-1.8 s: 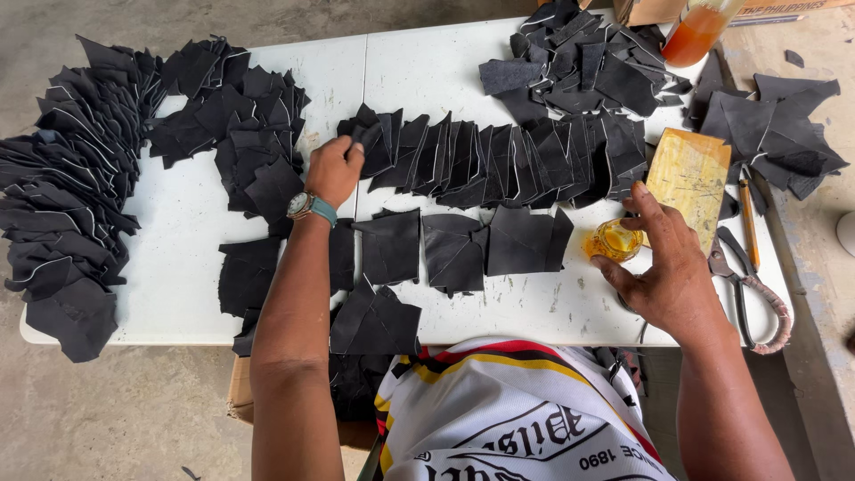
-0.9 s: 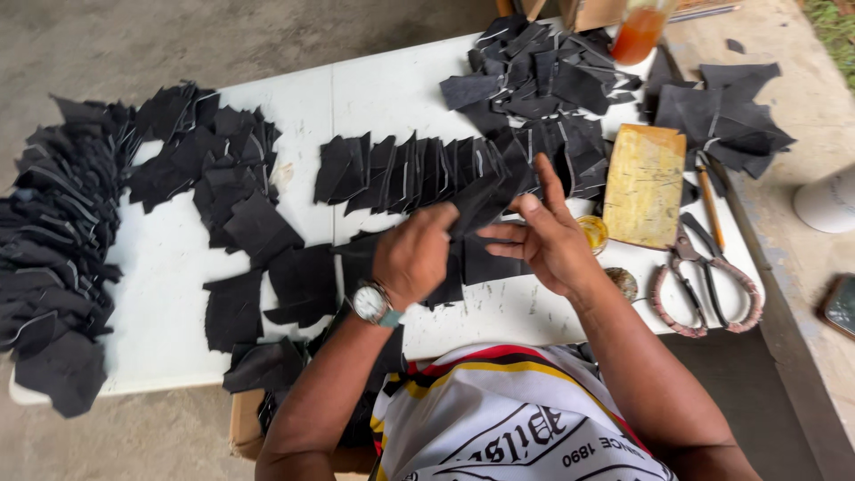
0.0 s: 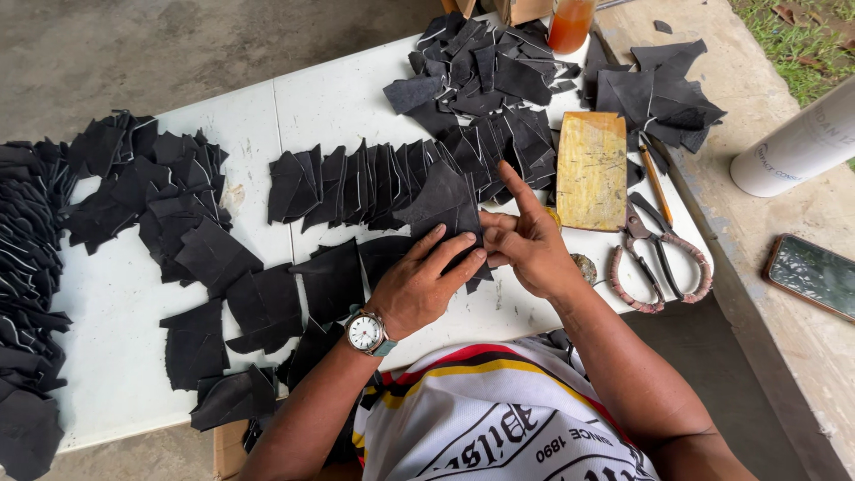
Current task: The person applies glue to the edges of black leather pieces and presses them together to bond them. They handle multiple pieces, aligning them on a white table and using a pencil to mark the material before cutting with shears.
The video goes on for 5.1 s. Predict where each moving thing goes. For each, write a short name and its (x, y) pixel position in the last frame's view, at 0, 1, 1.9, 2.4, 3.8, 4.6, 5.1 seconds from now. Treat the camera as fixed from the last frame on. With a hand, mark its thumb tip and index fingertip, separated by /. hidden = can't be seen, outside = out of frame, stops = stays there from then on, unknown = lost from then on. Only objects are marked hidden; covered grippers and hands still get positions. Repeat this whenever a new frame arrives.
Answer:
stack of black leather pieces: (448, 214) (495, 282) (437, 250) (458, 262) (454, 262) (455, 259) (444, 248)
left hand: (462, 275)/(484, 251) (476, 289)/(477, 278) (441, 244)/(445, 251) (459, 254)/(467, 254) (452, 254)/(463, 253) (457, 255)/(465, 245) (446, 243)/(449, 226)
right hand: (491, 235)/(506, 167) (525, 232)/(531, 180) (566, 275)/(555, 236) (522, 269)/(508, 208) (500, 279)/(497, 239) (498, 287)/(492, 232) (498, 303)/(484, 241)

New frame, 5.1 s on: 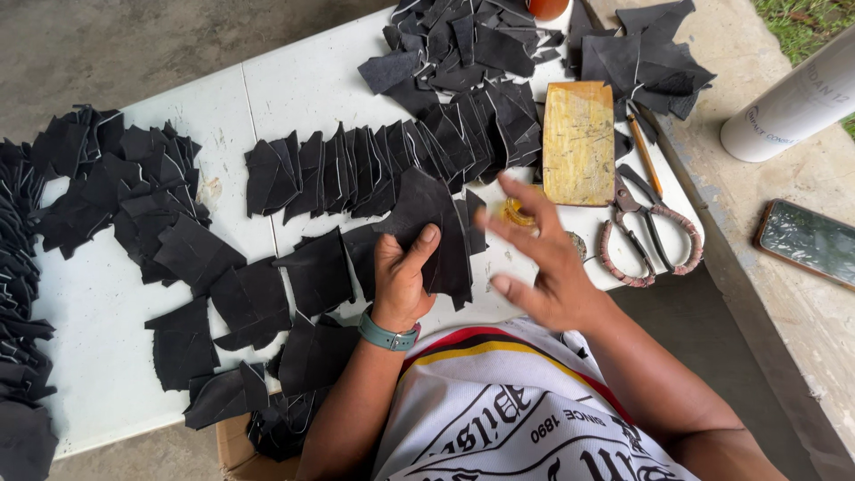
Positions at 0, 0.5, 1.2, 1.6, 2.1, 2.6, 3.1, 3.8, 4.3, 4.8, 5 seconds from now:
stack of black leather pieces: (432, 234) (428, 234) (417, 232) (426, 225) (430, 225) (425, 221) (424, 223) (423, 223) (430, 233) (446, 251) (448, 245)
left hand: (433, 229)/(435, 210) (428, 232)/(429, 216) (417, 233)/(417, 221) (435, 244)/(436, 212) (442, 241)/(443, 211) (436, 240)/(432, 207) (434, 239)/(433, 212) (432, 239)/(430, 211) (440, 244)/(444, 229) (447, 261)/(455, 240) (448, 265)/(457, 244)
right hand: (488, 291)/(471, 227) (479, 283)/(462, 233) (512, 242)/(517, 213) (564, 290)/(518, 235) (504, 303)/(475, 259) (496, 329)/(472, 281) (488, 326)/(463, 269) (481, 346)/(460, 308) (477, 333)/(456, 289) (496, 297)/(485, 247) (487, 286)/(479, 232)

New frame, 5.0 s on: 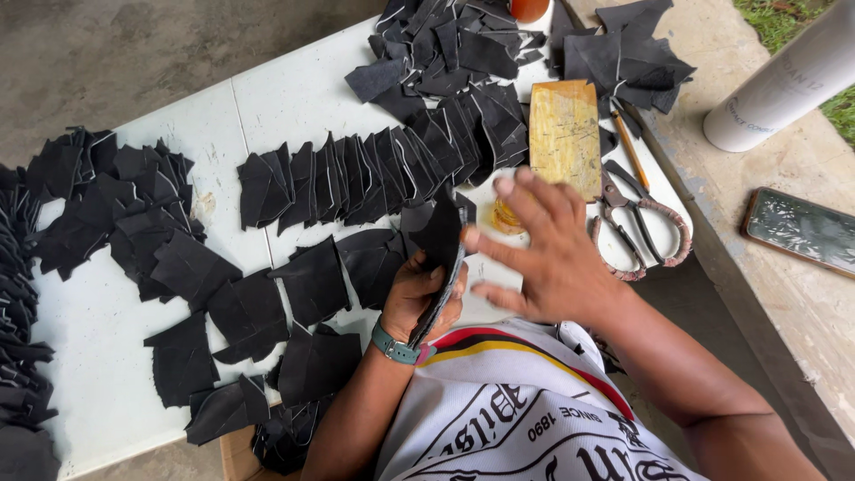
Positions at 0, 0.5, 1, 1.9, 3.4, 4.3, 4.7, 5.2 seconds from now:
stack of black leather pieces: (438, 254) (437, 254) (422, 241) (446, 233) (411, 248) (430, 247) (434, 249) (443, 254)
left hand: (439, 273)/(448, 252) (439, 265)/(447, 246) (435, 249)/(433, 231) (451, 247)/(451, 236) (409, 251)/(417, 244) (428, 254)/(435, 248) (435, 257)/(436, 241) (439, 259)/(451, 246)
right hand: (477, 292)/(465, 239) (483, 295)/(466, 245) (485, 280)/(469, 241) (461, 405)/(444, 347) (524, 232)/(516, 204) (510, 242)/(512, 211) (525, 249)/(520, 211) (502, 274)/(479, 216)

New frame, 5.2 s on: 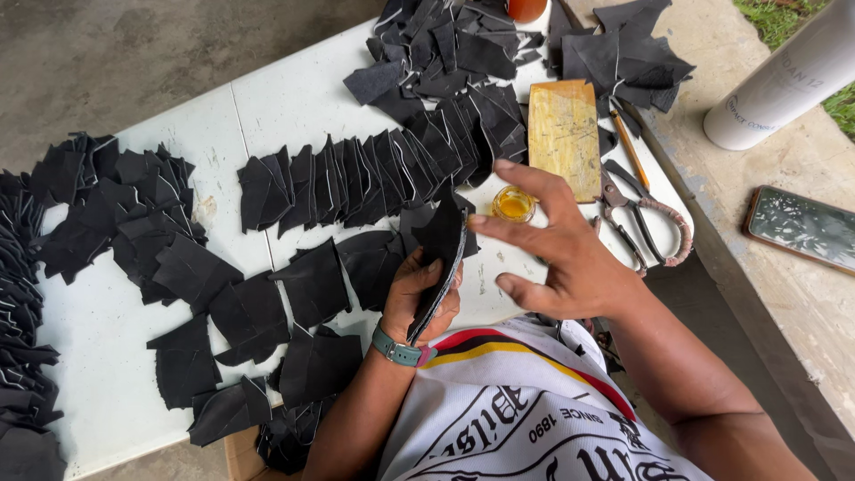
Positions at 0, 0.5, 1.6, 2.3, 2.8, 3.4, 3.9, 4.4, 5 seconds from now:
stack of black leather pieces: (440, 257) (434, 238) (376, 235) (458, 263) (470, 253) stops
stack of black leather pieces: (265, 191) (265, 191) (265, 191) (265, 191) (265, 191) (265, 191) (256, 189) (223, 180) (461, 216)
left hand: (436, 261)/(448, 247) (428, 243)/(433, 230) (361, 235)/(366, 208) (455, 267)/(454, 234) (450, 246)/(433, 221) (288, 224)/(273, 194) (268, 202)/(262, 192) (233, 196)/(231, 192) (459, 274)/(447, 234)
right hand: (499, 276)/(475, 218) (473, 328)/(443, 287) (520, 231)/(528, 167) (551, 217)/(581, 153) (553, 219)/(580, 155) (539, 227)/(563, 158) (532, 229)/(550, 166) (524, 236)/(539, 175) (479, 223)/(516, 132)

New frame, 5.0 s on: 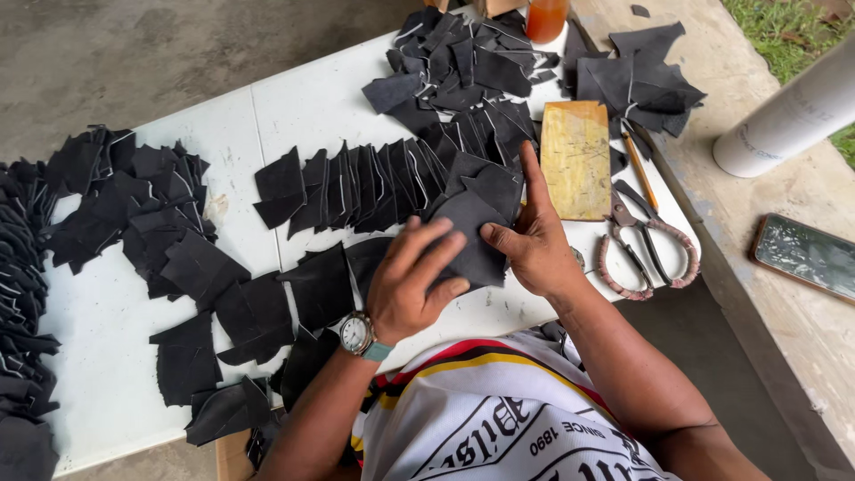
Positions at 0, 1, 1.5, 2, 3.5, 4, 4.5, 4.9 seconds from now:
stack of black leather pieces: (474, 220) (454, 248) (465, 250) (456, 223) (454, 251) (459, 252) (515, 280) (517, 287)
left hand: (464, 280)/(454, 240) (442, 224)/(437, 228) (451, 226)/(443, 232) (447, 247)/(424, 204) (442, 248)/(438, 247) (453, 263)/(435, 232) (477, 312)/(484, 307) (484, 300)/(506, 304)
right hand: (485, 231)/(525, 144) (486, 236)/(486, 172) (481, 231)/(491, 172) (500, 242)/(494, 176) (490, 229)/(492, 182) (481, 238)/(495, 176) (516, 241)/(510, 210) (512, 253)/(511, 233)

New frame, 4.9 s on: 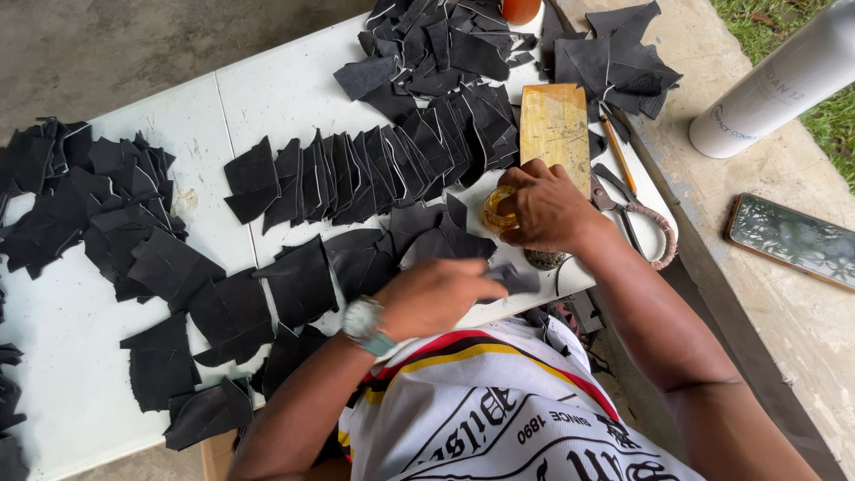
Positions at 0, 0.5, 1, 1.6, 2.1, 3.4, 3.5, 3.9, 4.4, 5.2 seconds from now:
stack of black leather pieces: (508, 279) (442, 260) (447, 266) (440, 264) (444, 265) (433, 265) (432, 266) (436, 260) stops
left hand: (472, 291)/(495, 294) (432, 281)/(434, 224) (438, 284)/(441, 229) (427, 284)/(432, 228) (435, 284)/(437, 230) (422, 280)/(424, 227) (422, 282)/(424, 229) (431, 276)/(430, 226) stops
right hand: (499, 241)/(498, 220) (547, 280)/(513, 227) (524, 270)/(487, 239) (510, 312)/(472, 257) (498, 281)/(471, 219) (481, 310)/(462, 265) (495, 282)/(482, 237) (487, 302)/(460, 257) (486, 267)/(480, 203) (487, 328)/(463, 297)

